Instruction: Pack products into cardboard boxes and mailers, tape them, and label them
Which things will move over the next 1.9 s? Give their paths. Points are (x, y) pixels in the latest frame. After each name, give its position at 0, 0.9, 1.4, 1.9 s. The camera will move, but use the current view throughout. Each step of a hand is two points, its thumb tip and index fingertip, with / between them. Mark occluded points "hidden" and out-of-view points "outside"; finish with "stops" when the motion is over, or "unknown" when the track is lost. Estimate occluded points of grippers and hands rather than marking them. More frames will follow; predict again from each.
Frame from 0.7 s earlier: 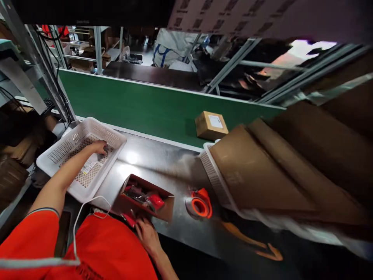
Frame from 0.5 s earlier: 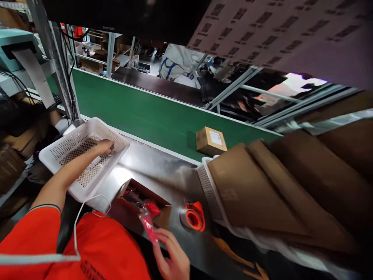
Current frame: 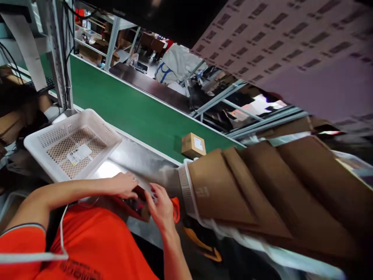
small brown cardboard box: (133, 202) (125, 195) (124, 195) (128, 200)
orange tape dispenser: (175, 209) (175, 209) (177, 210) (167, 206)
left hand: (138, 195)/(138, 185) (129, 208)/(121, 197) (119, 193)/(125, 186) (116, 199)/(124, 189)
right hand: (148, 192)/(147, 186) (133, 220)/(136, 210) (164, 208)/(167, 204) (171, 207)/(173, 201)

